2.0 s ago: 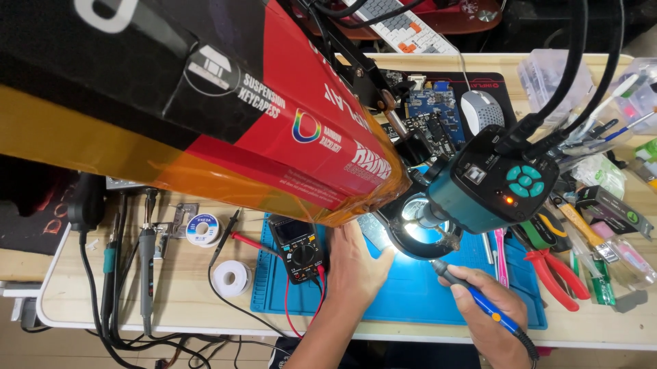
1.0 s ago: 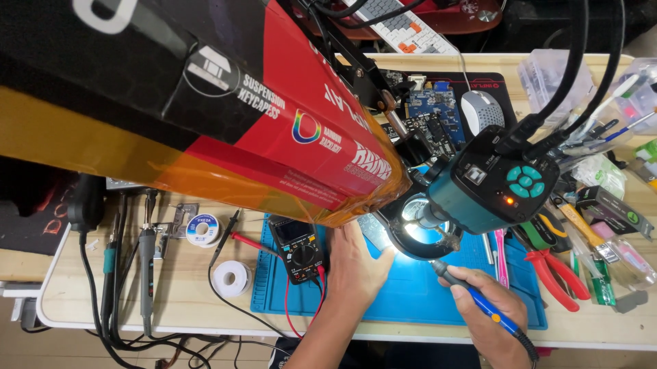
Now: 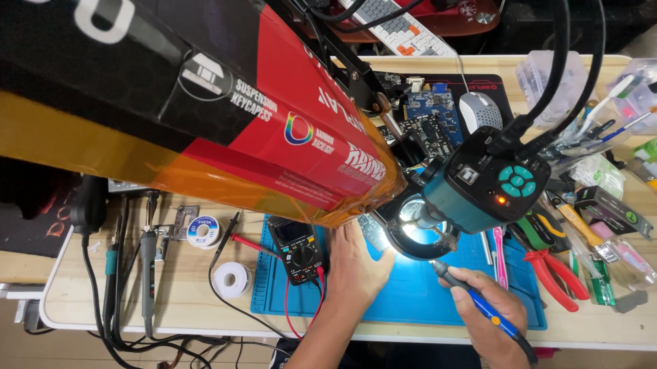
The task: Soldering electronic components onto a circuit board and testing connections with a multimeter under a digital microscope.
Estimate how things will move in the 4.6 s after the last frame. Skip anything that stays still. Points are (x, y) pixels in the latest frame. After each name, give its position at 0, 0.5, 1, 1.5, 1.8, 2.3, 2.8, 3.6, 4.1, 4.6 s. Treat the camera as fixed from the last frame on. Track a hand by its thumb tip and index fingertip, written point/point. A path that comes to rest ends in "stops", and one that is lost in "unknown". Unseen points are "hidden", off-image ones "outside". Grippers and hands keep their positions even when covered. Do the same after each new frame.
blue-handled soldering iron: (475, 296) (489, 303) (476, 359) outside outside (89, 262) (100, 218) (133, 179) stops
black multimeter probe: (228, 234) (228, 234) (228, 234) (228, 234) (228, 234) (228, 234) (228, 234) (228, 234) (235, 229) (241, 225)
left hand: (391, 249)/(348, 205) (392, 253)/(351, 200) (412, 363)/(403, 339) outside outside (71, 297)/(68, 274) (89, 246)/(87, 229) (140, 190)/(112, 174) (212, 255)/(219, 249) (214, 245)/(218, 235)
right hand: (453, 288)/(450, 267) (469, 288)/(469, 268) (461, 366)/(479, 355) outside outside outside/(411, 360) (405, 368)/(403, 353) outside (253, 286)/(257, 259) (255, 269)/(257, 262)

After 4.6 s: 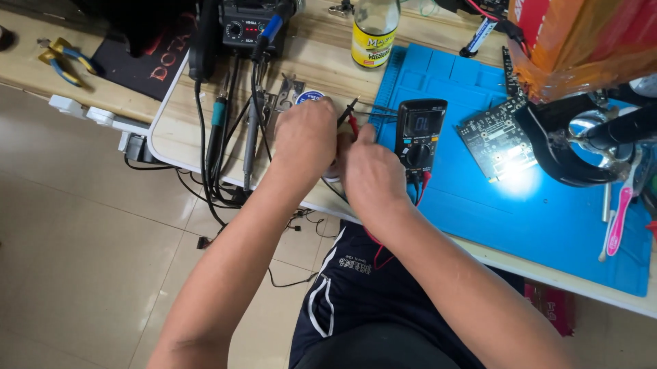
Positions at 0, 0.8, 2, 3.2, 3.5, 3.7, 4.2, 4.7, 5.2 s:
red multimeter probe: (354, 126) (583, 292) (529, 325) (550, 297) (541, 287) (542, 281) (621, 193) (609, 195) (630, 191)
black multimeter probe: (344, 116) (431, 227) hidden (485, 249) (486, 245) (484, 239) (499, 190) (485, 181) (491, 184)
left hand: (319, 126)/(322, 118) (426, 265)/(435, 248) (446, 286)/(444, 278) (500, 257)/(500, 241) (497, 250)/(500, 237) (501, 246)/(502, 233) (518, 190)/(513, 181) (504, 179)/(503, 172) (507, 182)/(509, 176)
right hand: (354, 160)/(356, 155) (555, 300)/(563, 280) (521, 334)/(515, 326) (534, 293)/(537, 272) (525, 284)/(529, 267) (529, 278)/(532, 260) (584, 179)/(584, 178) (572, 182)/(573, 190) (591, 167)/(585, 176)

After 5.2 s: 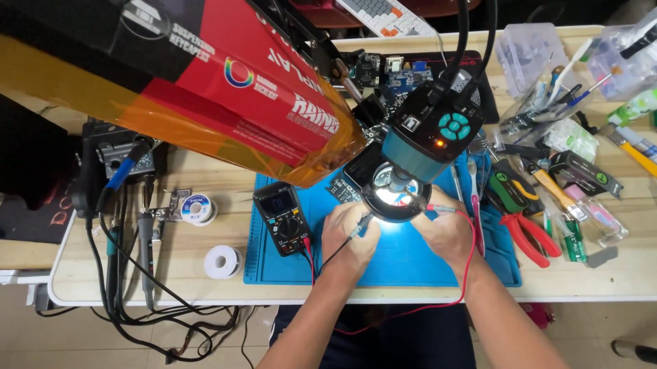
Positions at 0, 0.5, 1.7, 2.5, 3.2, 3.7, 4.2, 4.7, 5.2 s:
right hand: (412, 195)/(409, 204) (409, 199)/(407, 205) (409, 205)/(406, 206) (398, 206)/(398, 201) stops

